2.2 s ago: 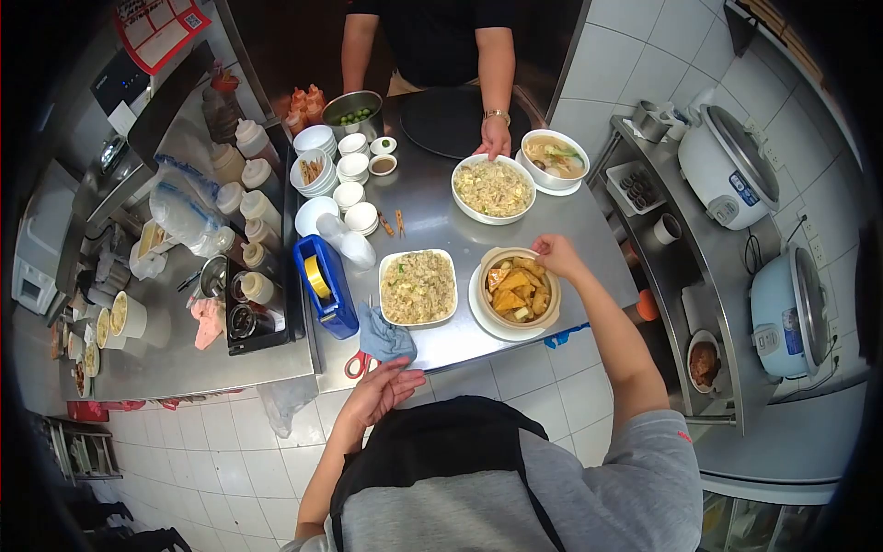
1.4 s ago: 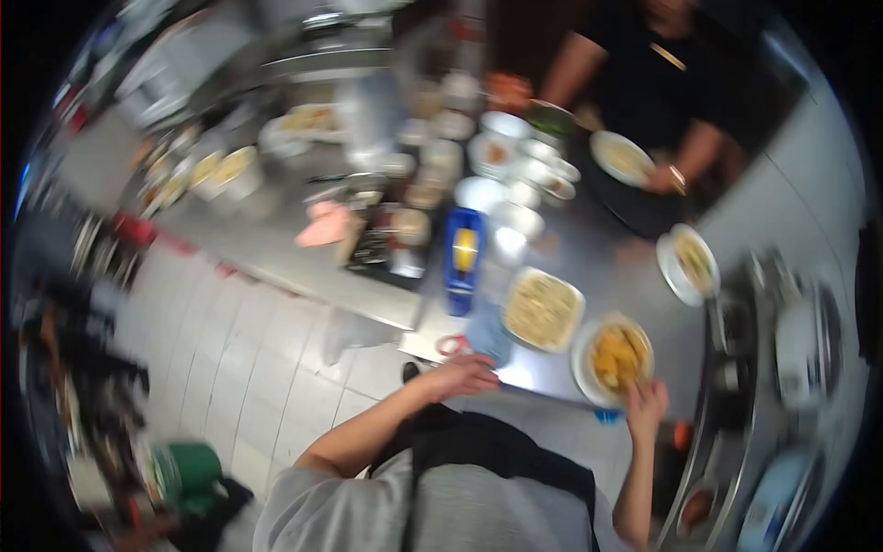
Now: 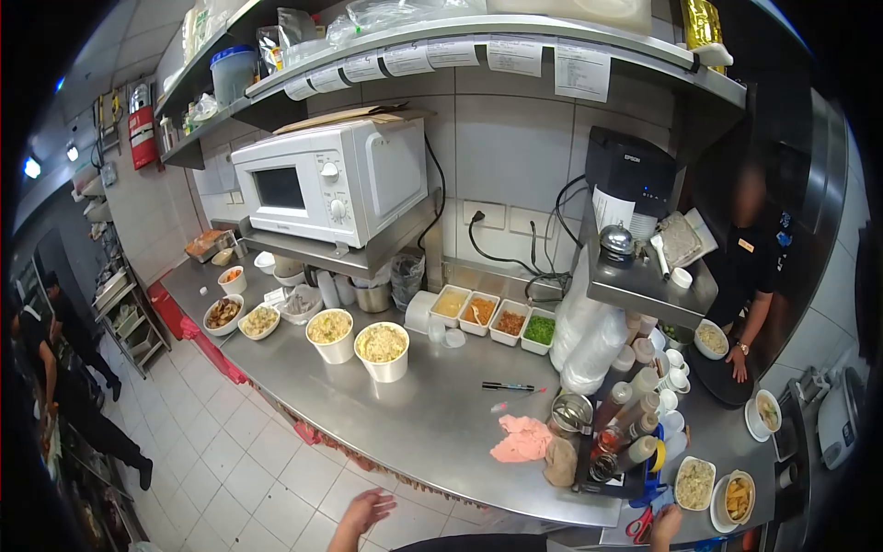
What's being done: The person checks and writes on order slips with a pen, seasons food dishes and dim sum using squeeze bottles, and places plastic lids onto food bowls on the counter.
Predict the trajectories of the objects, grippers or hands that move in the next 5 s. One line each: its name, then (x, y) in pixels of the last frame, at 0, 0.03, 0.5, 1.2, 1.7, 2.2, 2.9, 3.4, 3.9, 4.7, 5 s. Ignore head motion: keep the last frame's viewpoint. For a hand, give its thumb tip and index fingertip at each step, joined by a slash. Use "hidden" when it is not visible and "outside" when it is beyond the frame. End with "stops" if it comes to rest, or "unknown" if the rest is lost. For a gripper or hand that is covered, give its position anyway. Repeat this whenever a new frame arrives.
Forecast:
white bowl of clams: (223, 313) (223, 313) (223, 313) (223, 313) (221, 323) (239, 374) (442, 407) (477, 416) stops
squeeze bottle of brown sauce: hidden hidden hidden hidden hidden hidden hidden hidden hidden (630, 381) (567, 403)
left hand: (378, 497)/(381, 490) (366, 490)/(368, 482) (231, 362)/(237, 363) (224, 321)/(232, 320) (221, 336)/(228, 335) (233, 397)/(241, 393) (407, 426)/(410, 411) (389, 397)/(395, 393) (434, 366)/(443, 366) (419, 391)/(435, 396) (406, 394)/(424, 401)
right hand: (663, 511)/(663, 513) (663, 511)/(664, 512) (644, 530)/(656, 523) (583, 517)/(594, 509) (517, 405)/(515, 399) (511, 323)/(510, 323) (536, 336)/(539, 335) (471, 355)/(471, 353) (452, 368)/(452, 368) (603, 379)/(625, 373) (554, 403)/(552, 377)

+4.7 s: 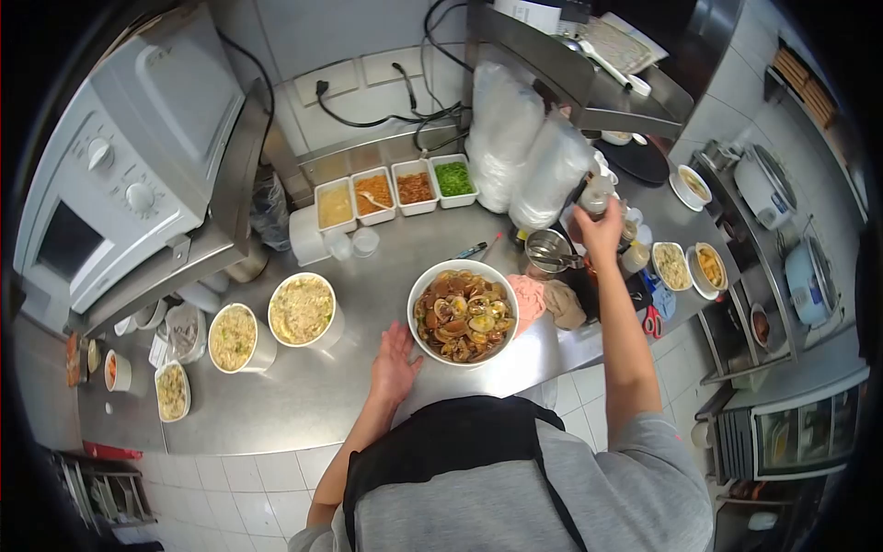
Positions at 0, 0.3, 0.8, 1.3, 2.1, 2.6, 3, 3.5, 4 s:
white bowl of clams: (462, 313) (462, 313) (462, 313) (463, 313) (501, 316) stops
squeeze bottle of brown sauce: (595, 197) (560, 250) (558, 273) (596, 189) hidden hidden hidden hidden hidden
metal sauce spoon: hidden hidden hidden hidden hidden (614, 267) (619, 263) (567, 271) (591, 259)
left hand: (385, 332)/(401, 322) (370, 343)/(390, 334) (375, 343)/(390, 335) (430, 343)/(431, 328) (471, 349)/(469, 328) stops
right hand: (577, 207)/(597, 193) (555, 259)/(540, 233) (519, 291)/(510, 276) (590, 193)/(606, 165) (617, 261)/(619, 257) (640, 270)/(637, 267) (645, 272)/(644, 267) (608, 270)/(606, 260) (622, 266)/(619, 259)

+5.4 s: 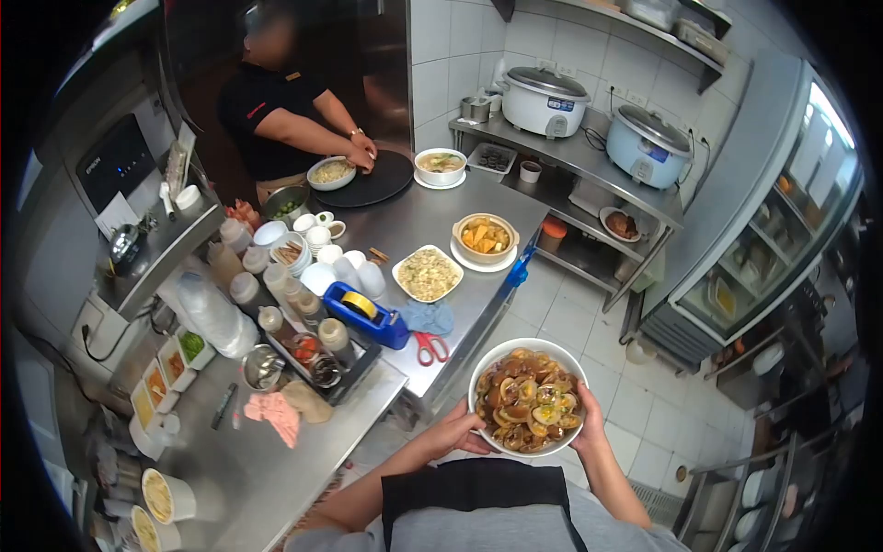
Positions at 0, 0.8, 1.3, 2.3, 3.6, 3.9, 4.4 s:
white bowl of clams: (528, 399) (559, 204) (515, 191) (504, 197) hidden hidden hidden
clay pot of tofu on a white plate: (484, 239) (485, 237) (471, 220) (463, 222) stops
left hand: (483, 426)/(483, 394) (493, 269)/(484, 273) (485, 249)/(475, 254) (472, 265)/(452, 291) outside outside unknown
right hand: (582, 381)/(559, 376) (588, 203)/(573, 207) (531, 182)/(519, 186) (522, 192)/(518, 198) (308, 551)/outside outside outside

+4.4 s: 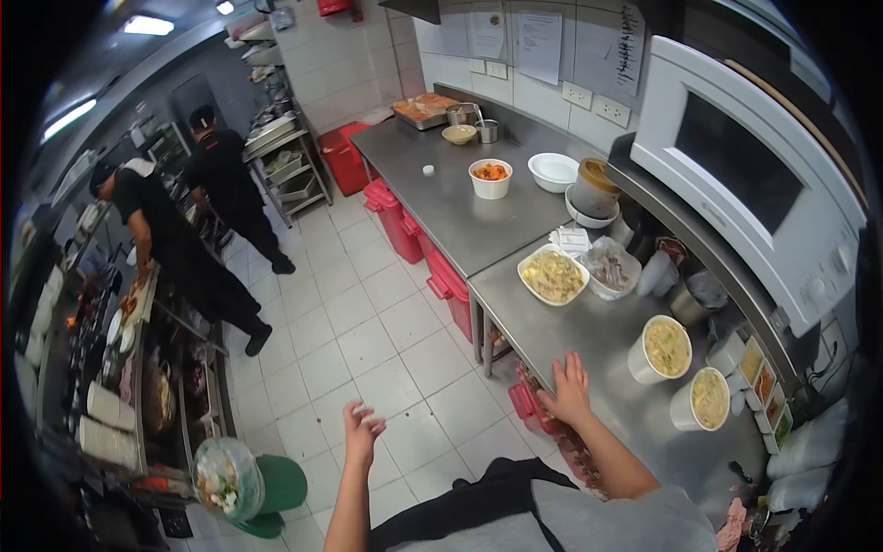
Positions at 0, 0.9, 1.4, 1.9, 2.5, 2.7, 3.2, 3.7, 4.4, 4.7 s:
beige clay pot lid: (459, 134) (459, 134) (476, 161) (514, 231) outside outside hidden hidden hidden hidden
left hand: (371, 422)/(361, 403) (445, 139)/(451, 147) unknown
right hand: (543, 394)/(557, 362) (550, 325)/(559, 327) unknown

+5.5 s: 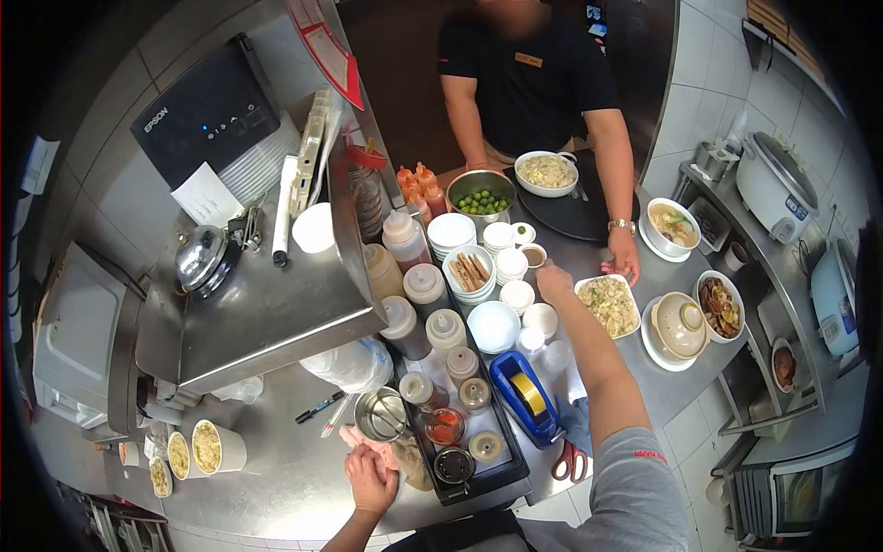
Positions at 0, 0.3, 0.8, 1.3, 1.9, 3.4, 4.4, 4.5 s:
small white saucer: (493, 326) (493, 326) (493, 326) (494, 324) (501, 293) hidden hidden hidden
pink cloth: (366, 444) (366, 446) (365, 444) (364, 443) (364, 444) (364, 458) (355, 459) (356, 459)
left hand: (390, 471)/(377, 456) (390, 471)/(376, 457) (391, 472)/(376, 458) (390, 472)/(376, 458) (391, 471)/(376, 457) (368, 492)/(362, 478) (213, 516)/(225, 511) (218, 514)/(229, 510)
right hand: (543, 279)/(542, 279) (549, 271)/(552, 270) (494, 283)/(501, 282) (496, 316)/(499, 305) (505, 267)/(510, 263) (394, 504)/(378, 483) (367, 482)/(366, 476) (367, 482)/(366, 477)

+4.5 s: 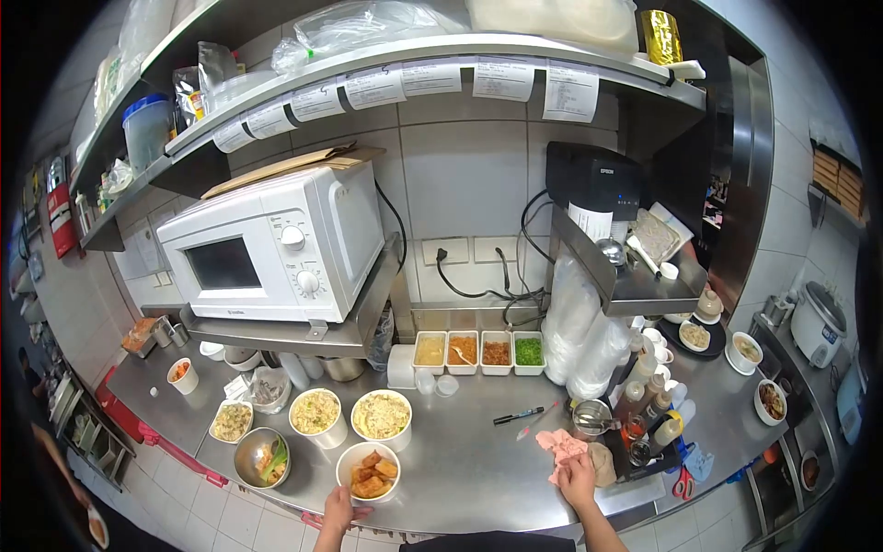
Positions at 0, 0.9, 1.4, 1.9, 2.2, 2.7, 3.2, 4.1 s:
paper tub of fried pieces: (368, 473) (466, 450) (466, 450) (466, 450) (466, 450) (466, 450) (458, 444) (264, 446)
steel bowl of vegetable soup: (262, 458) (262, 458) (262, 458) (262, 458) (262, 459) (295, 478) (367, 506) (395, 504)
left hand: (344, 485)/(352, 487) (394, 499)/(394, 492) (358, 490)/(351, 485) (250, 482)/(235, 487) (255, 485)/(236, 475) (279, 501)/(263, 482) (348, 530)/(325, 504) (380, 524)/(356, 501)
right hand: (563, 471)/(565, 466) (562, 470)/(563, 465) (563, 468)/(563, 463) (563, 467)/(564, 462) (562, 468)/(565, 460) (532, 454)/(531, 447) (486, 439)/(473, 417) (310, 459)/(308, 458)

